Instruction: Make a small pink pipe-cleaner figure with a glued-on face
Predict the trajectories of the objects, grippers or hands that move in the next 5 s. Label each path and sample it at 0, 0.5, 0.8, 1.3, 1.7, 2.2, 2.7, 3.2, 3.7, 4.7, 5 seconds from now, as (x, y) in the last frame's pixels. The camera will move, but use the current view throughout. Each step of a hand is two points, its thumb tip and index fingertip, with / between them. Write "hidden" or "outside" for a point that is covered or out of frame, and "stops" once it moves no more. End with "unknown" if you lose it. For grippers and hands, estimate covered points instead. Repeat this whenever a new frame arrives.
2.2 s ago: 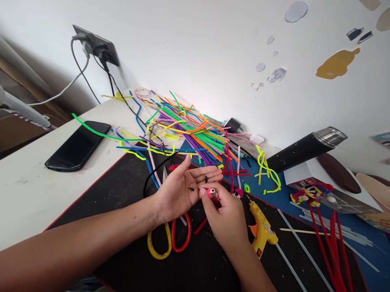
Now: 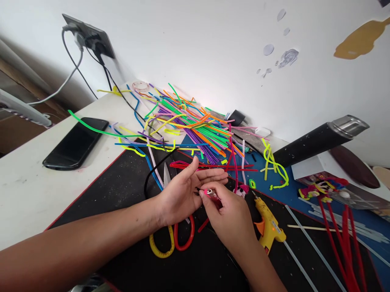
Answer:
small pink pipe-cleaner figure with face: (209, 193) (218, 192) (214, 195) (207, 196) (204, 197) (211, 196) (217, 196) (213, 194) (209, 194) stops
left hand: (200, 156)/(226, 173) (197, 153)/(226, 169) (193, 151)/(224, 165) (193, 153)/(223, 167) (195, 154)/(223, 170) (194, 153)/(223, 167) (189, 148)/(221, 161) (189, 149)/(223, 163) (194, 152)/(224, 166) stops
right hand: (205, 193)/(200, 192) (209, 190)/(204, 188) (207, 193)/(202, 190) (203, 196)/(197, 190) (202, 197)/(197, 194) (206, 196)/(203, 197) (206, 191)/(209, 204) (207, 193)/(203, 190) stops

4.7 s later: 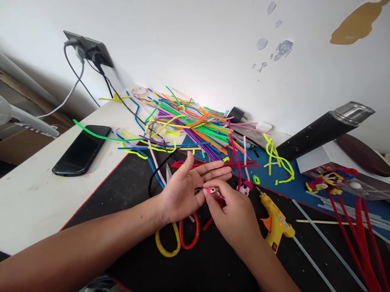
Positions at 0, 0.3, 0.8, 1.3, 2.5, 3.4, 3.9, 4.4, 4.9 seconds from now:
small pink pipe-cleaner figure with face: (212, 191) (210, 191) (215, 189) (211, 195) (216, 194) (205, 202) (214, 195) (210, 196) (216, 192)
right hand: (210, 192)/(203, 187) (209, 193)/(203, 189) (211, 190)/(206, 186) (207, 195)/(201, 191) (210, 193)/(203, 191) (204, 200)/(194, 194) (210, 194)/(201, 188) (208, 196)/(198, 189) (211, 191)/(203, 186)

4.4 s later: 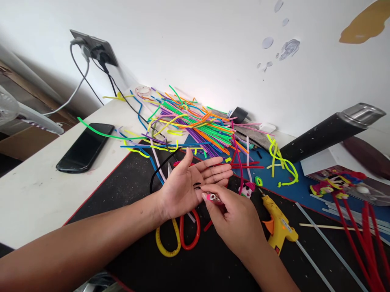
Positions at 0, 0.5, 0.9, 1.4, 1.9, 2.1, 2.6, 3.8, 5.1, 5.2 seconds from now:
small pink pipe-cleaner figure with face: (211, 197) (218, 193) (213, 193) (212, 193) (222, 188) (221, 189) (229, 185) (227, 184) (220, 191) (220, 191)
left hand: (191, 147)/(224, 159) (192, 148)/(225, 161) (197, 152)/(229, 166) (199, 151)/(230, 167) (211, 158)/(234, 171) (215, 160)/(237, 165) (227, 184)/(218, 182) (215, 172)/(207, 176) (213, 188)/(211, 189) (213, 188)/(211, 189)
right hand: (210, 196)/(200, 189) (213, 192)/(205, 186) (213, 194)/(205, 187) (212, 194)/(205, 190) (217, 189)/(212, 188) (217, 189)/(212, 188) (221, 186)/(218, 184) (216, 184)/(222, 197) (212, 191)/(221, 204) (212, 190)/(220, 204)

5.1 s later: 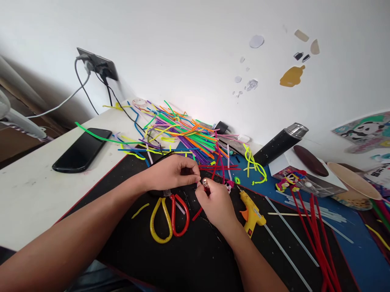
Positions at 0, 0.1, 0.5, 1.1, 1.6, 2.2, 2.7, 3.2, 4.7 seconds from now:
small pink pipe-cleaner figure with face: (205, 184) (205, 184) (204, 184) (204, 183) (201, 187) (213, 179) (208, 181) stops
left hand: (200, 179)/(198, 182) (200, 180)/(198, 182) (199, 179)/(197, 182) (200, 179)/(197, 181) (200, 169)/(195, 174) (208, 174)/(199, 177) (208, 171)/(199, 175) (207, 175)/(201, 177) (209, 177)/(201, 180)
right hand: (199, 184)/(206, 194) (199, 184)/(205, 194) (199, 185)/(205, 195) (198, 185)/(205, 195) (190, 186)/(202, 196) (205, 176)/(212, 191) (198, 179)/(209, 193) (200, 179)/(210, 193) (202, 180)/(208, 192)

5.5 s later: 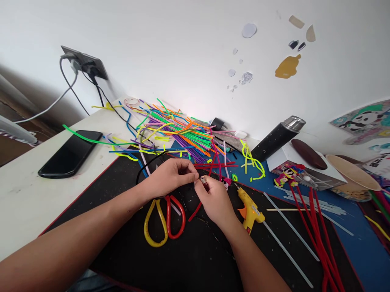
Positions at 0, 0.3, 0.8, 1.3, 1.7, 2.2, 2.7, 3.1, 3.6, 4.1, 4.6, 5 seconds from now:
small pink pipe-cleaner figure with face: (204, 181) (202, 182) (211, 175) (212, 174) (213, 174) (211, 174) (201, 181) stops
left hand: (201, 177)/(196, 180) (201, 171)/(193, 175) (198, 167)/(193, 172) (196, 169)/(193, 174) (196, 173)/(195, 177) (195, 161)/(190, 167) (195, 160)/(189, 167) (195, 163)/(191, 170) (196, 164)/(192, 170) (198, 167)/(194, 173) (200, 165)/(194, 172) (201, 169)/(196, 175)
right hand: (196, 179)/(204, 192) (193, 179)/(204, 193) (202, 172)/(206, 185) unknown

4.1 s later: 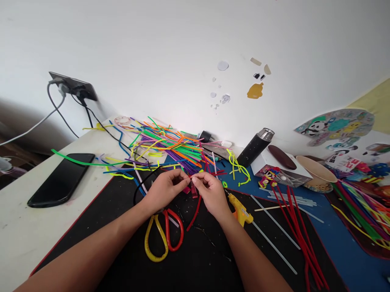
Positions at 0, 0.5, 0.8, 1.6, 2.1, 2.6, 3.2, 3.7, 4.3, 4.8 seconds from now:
left hand: (191, 179)/(189, 184) (193, 177)/(189, 184) (194, 180)/(190, 186) (196, 181)/(191, 187) (195, 180)/(190, 187) (194, 182)/(190, 187) (194, 179)/(188, 185) (195, 179)/(189, 186) (194, 181)/(190, 187) (190, 171)/(183, 178)
right hand: (193, 177)/(191, 179) (195, 178)/(193, 179) (194, 180)/(192, 181) (195, 181)/(192, 182) (196, 180)/(193, 182) (196, 181)/(192, 182) (197, 179)/(194, 181) (197, 181)/(194, 185) (196, 182)/(194, 186) (206, 175)/(202, 179)

